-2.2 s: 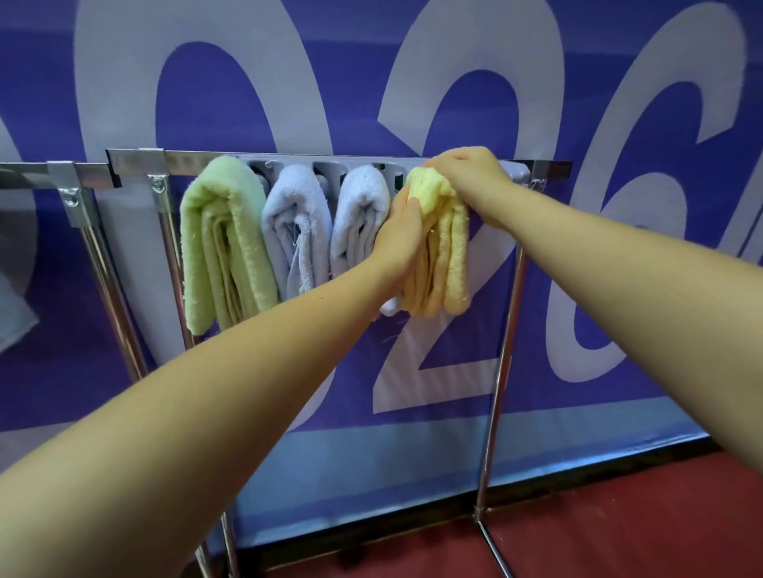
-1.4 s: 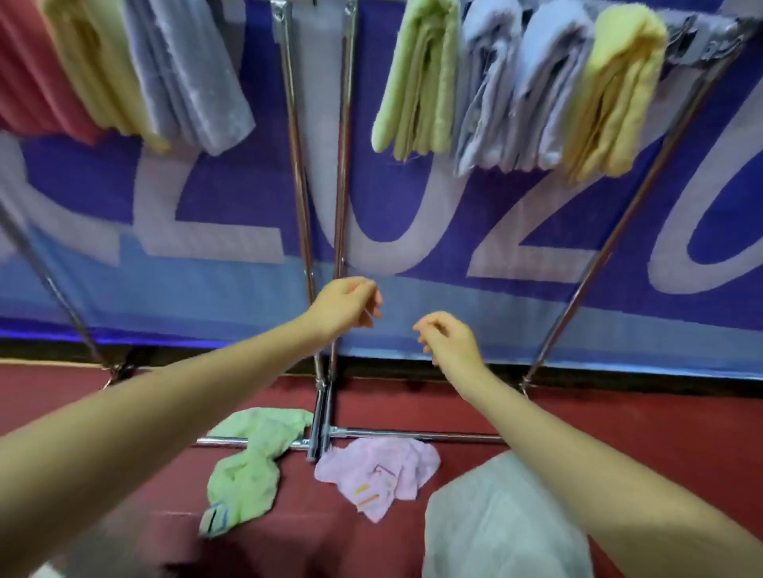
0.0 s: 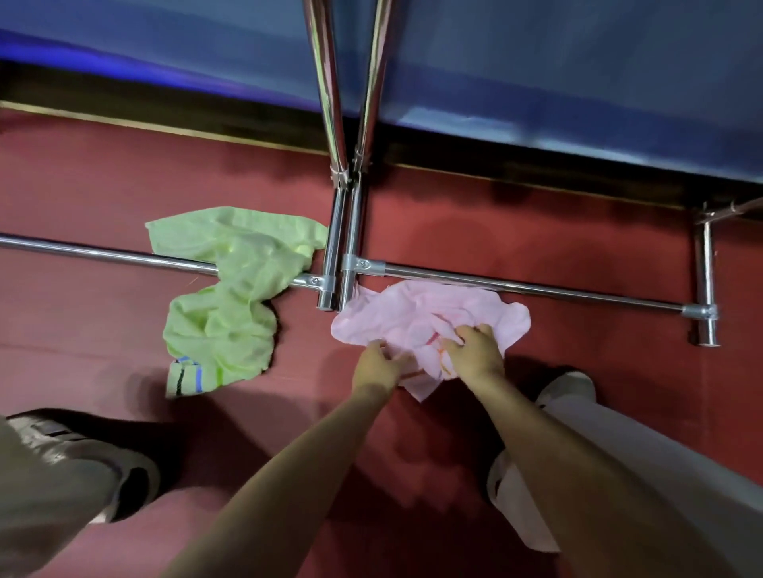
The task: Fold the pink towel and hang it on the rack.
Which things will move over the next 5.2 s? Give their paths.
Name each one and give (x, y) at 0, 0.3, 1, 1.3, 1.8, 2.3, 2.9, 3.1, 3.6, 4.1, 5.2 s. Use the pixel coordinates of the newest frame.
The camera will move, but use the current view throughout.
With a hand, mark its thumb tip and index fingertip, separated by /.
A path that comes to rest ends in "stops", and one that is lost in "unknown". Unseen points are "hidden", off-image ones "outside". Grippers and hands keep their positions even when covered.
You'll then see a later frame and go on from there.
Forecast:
pink striped towel: (429, 324) (435, 324) outside outside outside outside outside outside outside outside outside
left hand: (408, 357)/(391, 348) (395, 342)/(388, 348) (273, 432)/(308, 409) outside unknown
right hand: (443, 338)/(453, 333) (459, 330)/(460, 347) outside unknown

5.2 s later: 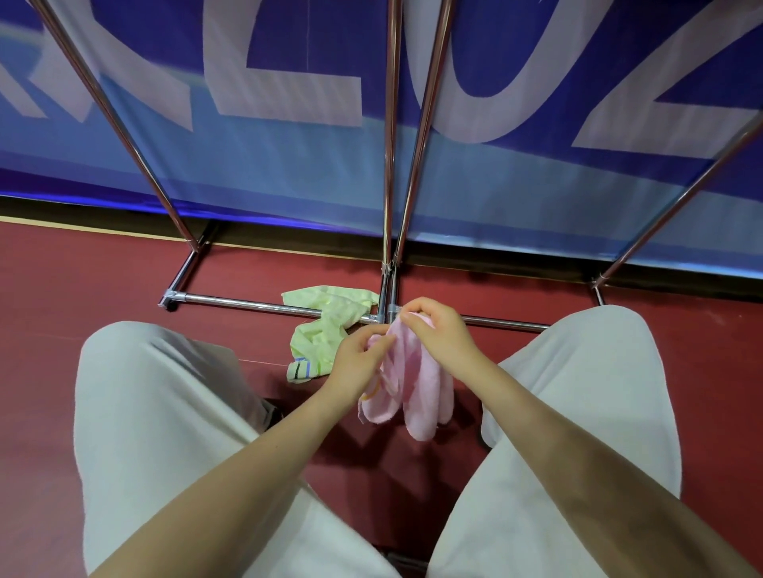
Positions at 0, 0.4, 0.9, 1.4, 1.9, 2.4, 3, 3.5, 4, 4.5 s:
pink striped towel: (409, 375) (391, 367) (388, 362) (372, 366) (389, 367) (393, 377) (365, 368) (394, 365) (376, 349) (378, 360)
left hand: (390, 334)/(397, 336) (353, 301)/(366, 303) (344, 309)/(348, 317) (264, 305)/(264, 310) (311, 314)/(317, 325) (339, 301)/(348, 307) (349, 302)/(361, 299) (360, 304)/(367, 303) (345, 296)/(362, 296) (361, 296)/(380, 295)
right hand: (406, 315)/(401, 319) (400, 332)/(408, 349) (410, 339)/(427, 355) (437, 353)/(456, 368) (451, 332)/(435, 316) (397, 321)/(389, 305) (393, 315)/(380, 313) (396, 307)/(386, 298) (393, 291)/(388, 299) (373, 291)/(373, 299)

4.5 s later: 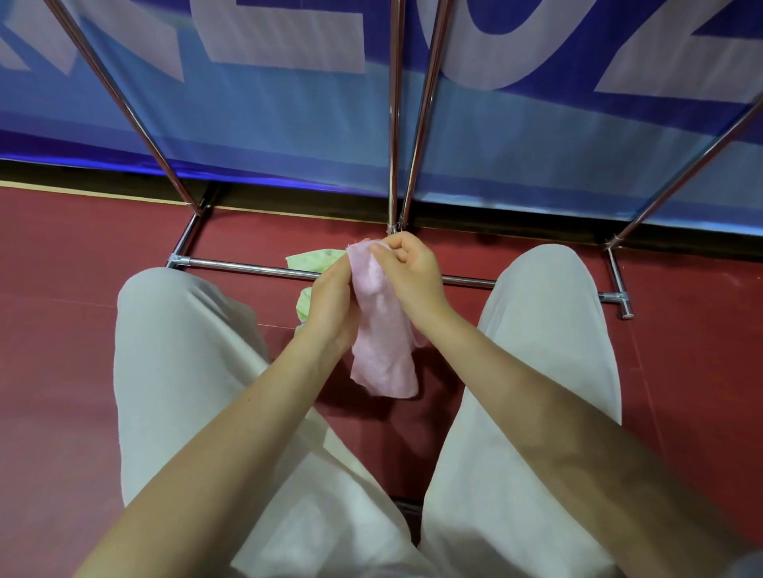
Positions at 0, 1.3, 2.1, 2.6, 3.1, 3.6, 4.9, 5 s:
pink striped towel: (383, 319) (358, 309) (359, 297) (373, 299) (373, 292) (409, 289) (385, 323) (382, 318)
left hand: (365, 254)/(385, 253) (314, 223)/(328, 235) (284, 217)/(295, 212) (295, 216)/(307, 211) (266, 227)/(276, 226) (298, 247)/(308, 243) (368, 260)/(377, 247) (366, 258)/(374, 244)
right hand: (377, 249)/(377, 256) (377, 313)/(398, 324) (446, 305)/(453, 294) (458, 298)/(463, 301) (482, 267)/(488, 277) (515, 256)/(519, 270) (395, 260)/(375, 259) (389, 260)/(369, 250)

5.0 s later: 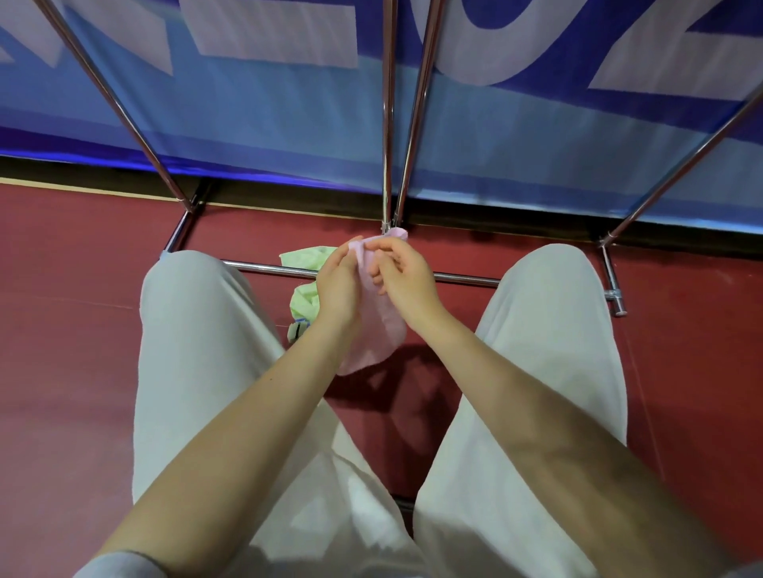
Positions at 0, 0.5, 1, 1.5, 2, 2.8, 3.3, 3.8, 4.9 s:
pink striped towel: (374, 316) (373, 278) (379, 306) (349, 309) (360, 281) (392, 314) (395, 295) (377, 287) (345, 265)
left hand: (358, 256)/(366, 242) (353, 234)/(366, 226) (369, 240)/(381, 230) (334, 256)/(351, 249) (310, 231)/(323, 222) (352, 265)/(362, 252) (372, 258)/(384, 246) (361, 235)/(371, 223) (328, 225)/(335, 215)
right hand: (381, 257)/(361, 248) (367, 240)/(399, 207) (403, 239)/(386, 244) (366, 293)/(359, 272) (407, 235)/(410, 248) (417, 253)/(425, 260) (404, 245)/(395, 252) (385, 246)/(392, 245) (339, 292)/(348, 294)

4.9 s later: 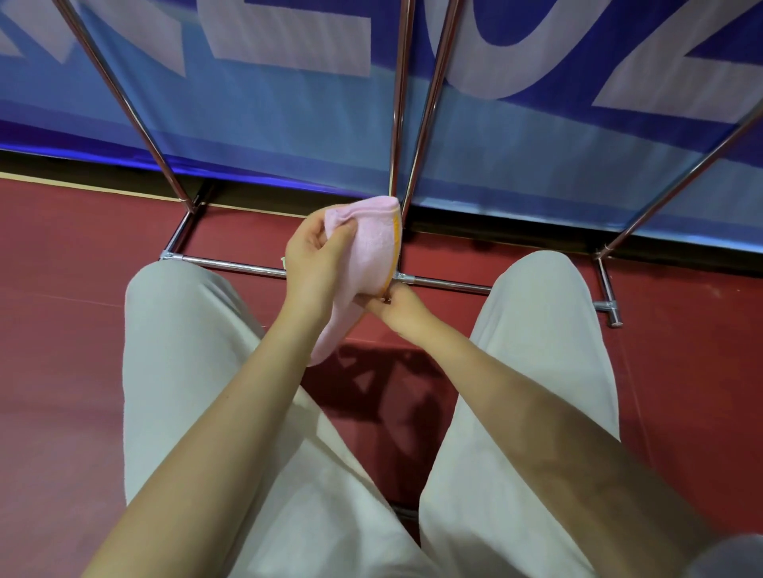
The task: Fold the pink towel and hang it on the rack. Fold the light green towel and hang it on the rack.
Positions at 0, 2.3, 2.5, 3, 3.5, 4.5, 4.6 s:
pink striped towel: (360, 268) outside outside outside outside hidden hidden
left hand: (348, 228)/(354, 219) outside outside outside outside (336, 235)/(347, 237) (323, 248)/(334, 251)
right hand: (351, 296)/(359, 297) outside outside outside outside (409, 248)/(404, 253) (396, 262)/(391, 265)

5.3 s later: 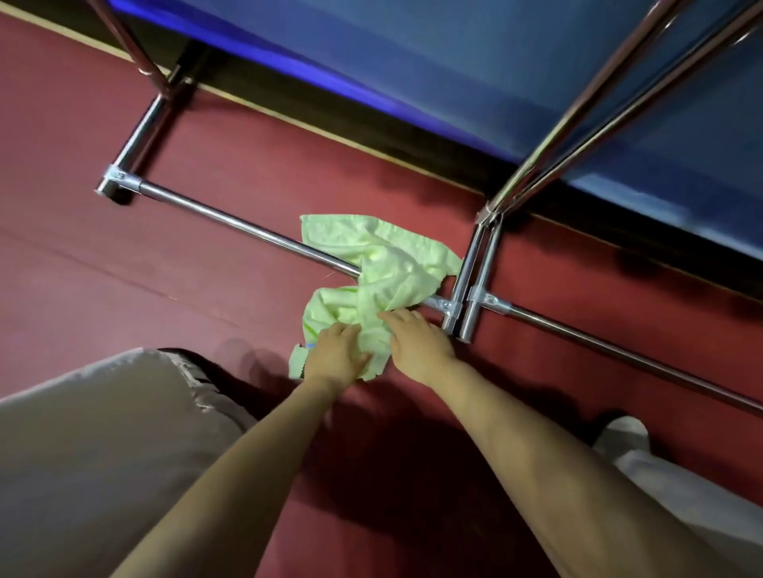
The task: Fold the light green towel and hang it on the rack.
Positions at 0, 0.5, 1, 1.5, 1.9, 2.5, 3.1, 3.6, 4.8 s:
light green striped towel: (367, 290) (378, 289) outside outside outside outside outside outside outside
left hand: (369, 352)/(357, 337) (369, 297)/(380, 311) unknown
right hand: (394, 333)/(379, 309) (390, 329)/(384, 312) outside outside outside outside outside outside outside

